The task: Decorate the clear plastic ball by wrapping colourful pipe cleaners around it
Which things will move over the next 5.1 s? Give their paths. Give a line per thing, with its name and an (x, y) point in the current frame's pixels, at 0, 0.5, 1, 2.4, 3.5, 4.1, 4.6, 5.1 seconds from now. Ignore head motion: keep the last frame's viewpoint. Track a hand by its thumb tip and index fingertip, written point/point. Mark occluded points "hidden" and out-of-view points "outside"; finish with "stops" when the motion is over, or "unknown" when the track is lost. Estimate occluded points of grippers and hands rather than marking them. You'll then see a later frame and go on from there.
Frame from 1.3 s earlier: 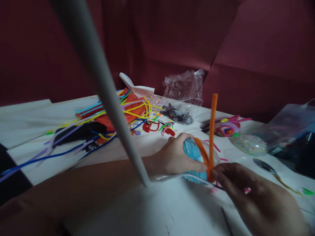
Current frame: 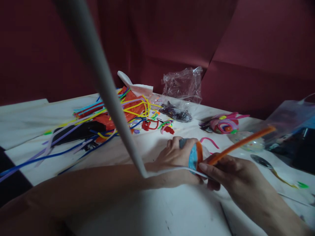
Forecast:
clear plastic ball wrapped in blue pipe cleaner: (196, 158) (194, 161) (193, 162) (203, 175) (199, 173) (182, 152) (193, 157) (191, 155)
orange pipe cleaner: (220, 156) (214, 145) (217, 146) (215, 156) (211, 153) (186, 142) (195, 145) (197, 142)
left hand: (202, 186)/(199, 143) (212, 180)/(200, 153) (208, 182)/(195, 152) (206, 186)/(213, 160) (213, 181)/(208, 158) (193, 144)/(185, 137) (203, 141)/(197, 141) (207, 145)/(195, 138)
right hand: (194, 160)/(206, 176) (197, 151)/(203, 165) (196, 151)/(200, 170) (205, 159)/(210, 164) (200, 155)/(209, 161) unknown

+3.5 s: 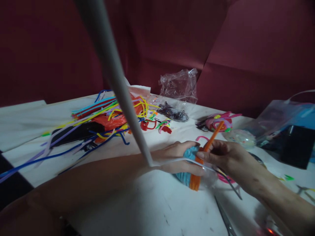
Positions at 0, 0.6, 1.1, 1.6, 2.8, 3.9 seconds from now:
clear plastic ball wrapped in blue pipe cleaner: (195, 168) (179, 150) (189, 154) (187, 153) (189, 157) (190, 157)
orange pipe cleaner: (205, 149) (183, 141) (190, 143) (193, 140) (193, 145) (199, 144)
left hand: (207, 175)/(203, 155) (189, 142)/(182, 136) (198, 139)/(193, 139) (201, 142)/(191, 137) (201, 154)/(192, 145) (202, 155)/(192, 146)

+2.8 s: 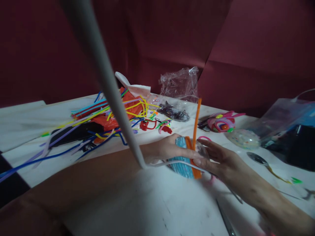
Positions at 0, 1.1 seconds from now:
right hand: (192, 155)/(190, 143) (196, 166)/(197, 140)

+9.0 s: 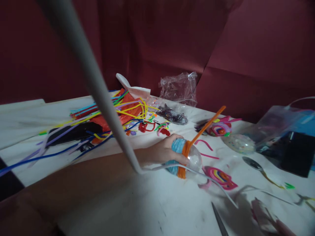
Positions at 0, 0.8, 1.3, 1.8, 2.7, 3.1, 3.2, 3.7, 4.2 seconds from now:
clear plastic ball wrapped in blue pipe cleaner: (184, 159) (184, 161) (187, 165) (186, 165) (188, 167) (187, 167) (187, 167) (186, 169) (181, 162)
orange pipe cleaner: (191, 144) (193, 148) (198, 151) (212, 155) (205, 147) (202, 148) (202, 149) (199, 151) (184, 148)
left hand: (192, 165)/(186, 142) (196, 170)/(188, 143) (201, 177)/(190, 146) (203, 178)/(192, 150) (199, 169)/(191, 148) (198, 170)/(191, 148) (200, 169)/(191, 148) (197, 165)/(194, 151) (187, 150)/(184, 143)

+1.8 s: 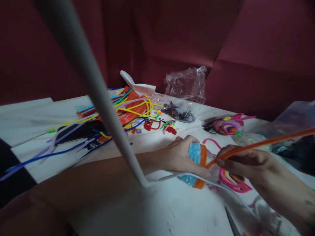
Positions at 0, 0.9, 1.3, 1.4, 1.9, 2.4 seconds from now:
clear plastic ball wrapped in blue pipe cleaner: (196, 165) (197, 167) (197, 167) (196, 167) (196, 169) (190, 162)
orange pipe cleaner: (226, 155) (218, 147) (215, 148) (215, 148) (211, 150) (193, 146)
left hand: (216, 180)/(202, 149) (210, 170)/(201, 148) (210, 171)/(200, 147) (212, 170)/(200, 147) (209, 166)/(204, 151) (197, 149)/(193, 142)
right hand: (215, 159)/(216, 162) (206, 154)/(207, 158) (205, 158)/(208, 160) unknown

